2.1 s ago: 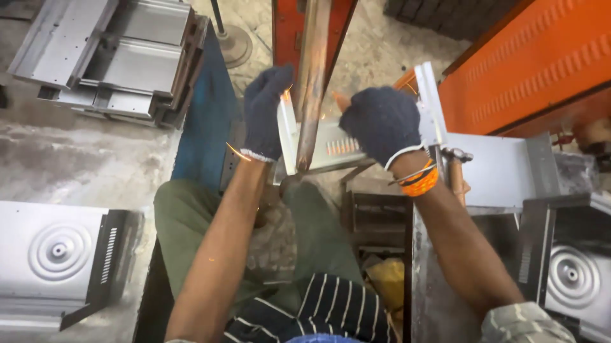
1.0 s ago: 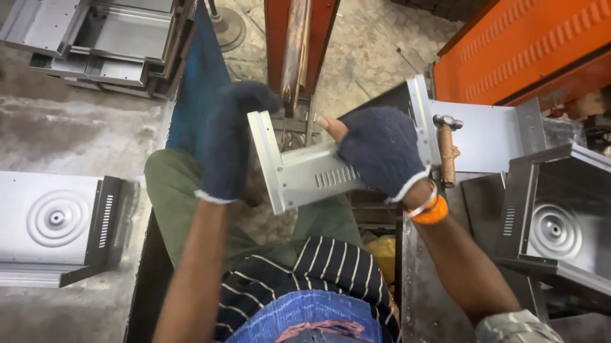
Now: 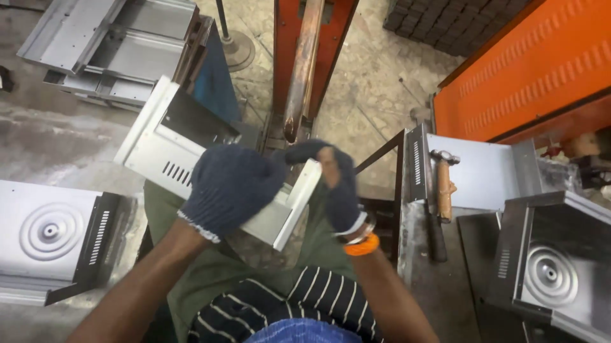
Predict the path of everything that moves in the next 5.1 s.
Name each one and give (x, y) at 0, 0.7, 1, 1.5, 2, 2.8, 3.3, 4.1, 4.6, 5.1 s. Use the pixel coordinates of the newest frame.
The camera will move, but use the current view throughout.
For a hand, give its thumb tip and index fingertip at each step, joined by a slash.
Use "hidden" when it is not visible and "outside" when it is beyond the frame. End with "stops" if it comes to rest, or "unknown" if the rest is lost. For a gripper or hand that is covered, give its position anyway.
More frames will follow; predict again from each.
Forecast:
assembled sheet-metal chassis with vents: (220, 170) (222, 116) (222, 114) (226, 114) (231, 113) (251, 81) (246, 89) (266, 189) (412, 276) outside
left hand: (283, 159)/(259, 186) (262, 84)/(236, 112) (263, 80)/(240, 106) (265, 81)/(240, 105) (269, 87)/(244, 106) (288, 55)/(264, 80) (282, 64)/(260, 87) (296, 151)/(277, 181) (422, 274)/(403, 267) (559, 331)/(580, 296)
right hand: (330, 147)/(306, 154) (315, 93)/(311, 119) (317, 89)/(314, 114) (319, 91)/(316, 114) (318, 93)/(309, 109) (337, 68)/(326, 90) (329, 86)/(325, 103) (363, 132)/(343, 160) (492, 153)/(479, 197) outside

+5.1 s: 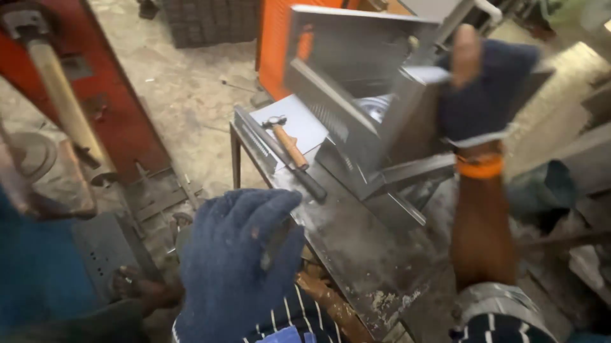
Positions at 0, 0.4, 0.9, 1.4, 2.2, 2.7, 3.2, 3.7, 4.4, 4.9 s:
assembled sheet-metal chassis with vents: (406, 95) (455, 102) (441, 103) (314, 158) stops
flat file with black handle: (286, 160) (286, 160) (286, 160) (288, 161) (60, 215) (43, 239) (54, 278) (57, 269) (70, 236) (274, 149)
left hand: (303, 235)/(295, 199) (313, 195)/(314, 175) (295, 198)/(294, 182) (174, 230)/(169, 222) outside/(17, 141) outside/(3, 144) (18, 213)/(57, 184) (21, 182)/(54, 162) outside/(21, 164) (184, 208)/(194, 206)
right hand: (449, 40)/(445, 81) (416, 76)/(416, 101) (417, 71)/(416, 80) (305, 186)/(312, 180) (142, 294)/(139, 265) (87, 287)/(89, 280) (109, 310)/(113, 330) (96, 287)/(98, 311) (143, 233)/(142, 251) (291, 174)/(299, 173)

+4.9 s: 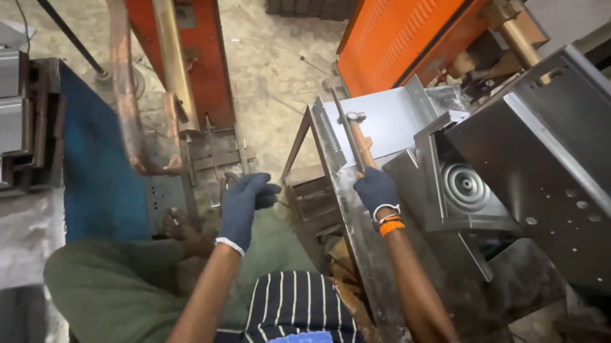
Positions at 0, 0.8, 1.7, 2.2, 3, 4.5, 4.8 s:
flat file with black handle: (355, 148) (331, 190) stops
metal panel with embossed rings and vented flanges: outside outside outside outside outside (137, 118) outside
left hand: (258, 177)/(266, 177) (131, 226)/(139, 222) outside outside (244, 227)/(247, 224) (3, 195)/outside outside
right hand: (357, 176)/(364, 177) (177, 270)/(173, 258) (80, 337)/(68, 322) outside (282, 211)/(265, 204) (247, 282)/(246, 264) (219, 226)/(221, 208)

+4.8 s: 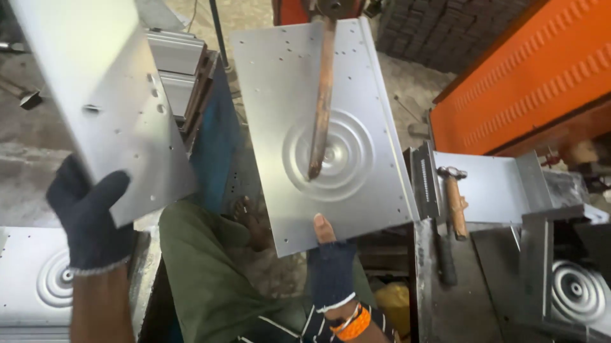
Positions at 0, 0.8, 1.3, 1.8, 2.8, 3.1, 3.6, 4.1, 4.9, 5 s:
metal panel with embossed rings and vented flanges: (323, 138) (313, 130) (304, 134) (306, 137) (312, 136) (315, 136) (310, 130) (309, 126) (346, 87) (350, 84)
narrow flanged metal panel with holes: (107, 100) (225, 205) (233, 214) (157, 159) (237, 178) (239, 168) (241, 161) (244, 147) (288, 102) (292, 100)
left hand: (131, 178)/(123, 153) (241, 222)/(258, 216) (233, 235)/(249, 233) (204, 196)/(220, 193) (227, 174)/(252, 183) (226, 160)/(256, 157) (248, 186)/(260, 173) (263, 191)/(271, 181) (295, 126)/(277, 87) (298, 123)/(276, 83)
right hand: (316, 232)/(324, 216) (325, 209)/(327, 195) (328, 210)/(327, 197) (329, 213)/(328, 203) (332, 213)/(328, 205) (329, 209)/(333, 198) (326, 206)/(327, 198) (407, 210)/(376, 195) (394, 157)/(395, 142) (397, 154)/(397, 138)

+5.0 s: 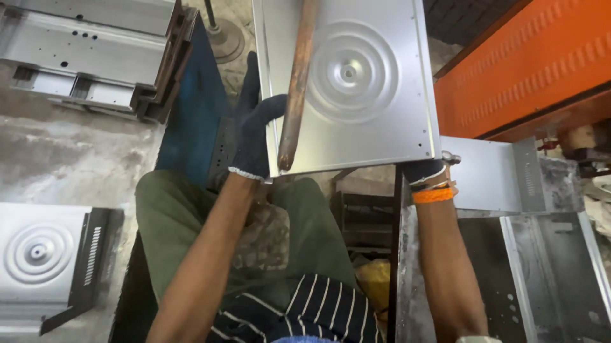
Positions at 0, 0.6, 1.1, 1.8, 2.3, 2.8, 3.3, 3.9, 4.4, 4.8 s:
metal panel with embossed rings and vented flanges: (346, 59) (328, 75) (277, 116) (319, 123) (383, 116) (396, 121) (409, 115) (372, 108) (337, 104) (285, 102)
narrow flanged metal panel with holes: (264, 76) (246, 93) (229, 182) (299, 201) (368, 199) (386, 204) (396, 194) (365, 191) (331, 188) (276, 186)
left hand: (281, 103)/(260, 54) (275, 137)/(277, 107) (297, 204)/(282, 186) (178, 136)/(186, 126) (267, 133)/(259, 106) (277, 143)/(267, 118) (337, 197)/(281, 118) (297, 199)/(245, 127) (254, 184)/(209, 131) (211, 191)/(158, 135)
right hand: (393, 139)/(395, 122) (413, 109)/(402, 105) (371, 179)/(358, 163) (411, 174)/(402, 159) (475, 161)/(458, 143) (491, 151)/(463, 143) (502, 147)/(485, 127) (477, 138)/(469, 143) (439, 129)/(424, 129) (391, 136)/(376, 125)

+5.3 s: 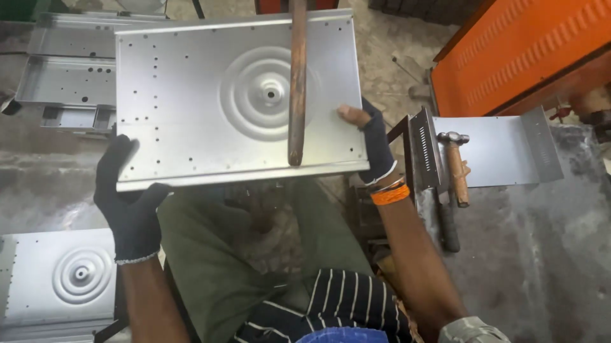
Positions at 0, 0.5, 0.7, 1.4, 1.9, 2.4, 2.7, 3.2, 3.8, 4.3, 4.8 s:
metal panel with embossed rings and vented flanges: (241, 98) (216, 104) (236, 93) (325, 116) (341, 137) (347, 142) (345, 156) (340, 136) stops
narrow flanged metal panel with holes: (243, 177) (219, 181) (232, 169) (335, 159) (341, 166) (339, 172) (336, 187) (330, 170) stops
left hand: (164, 191)/(129, 144) (121, 167)/(108, 134) (132, 147)/(128, 130) (252, 134)/(243, 132) (252, 86)/(268, 110) (253, 86)/(275, 110) (253, 83)/(271, 104) (252, 72)/(264, 86) (261, 76)/(270, 97) (269, 81)/(270, 95) (268, 85)/(270, 94)
right hand: (340, 112)/(325, 95) (322, 121)/(314, 101) (336, 113)/(325, 96) (388, 157)/(402, 139) (313, 104)/(335, 123) (322, 110)/(342, 125) (324, 127)/(340, 133) (319, 104)/(335, 113) (315, 96)/(340, 114) (316, 94)/(341, 112) (315, 96)/(337, 117)

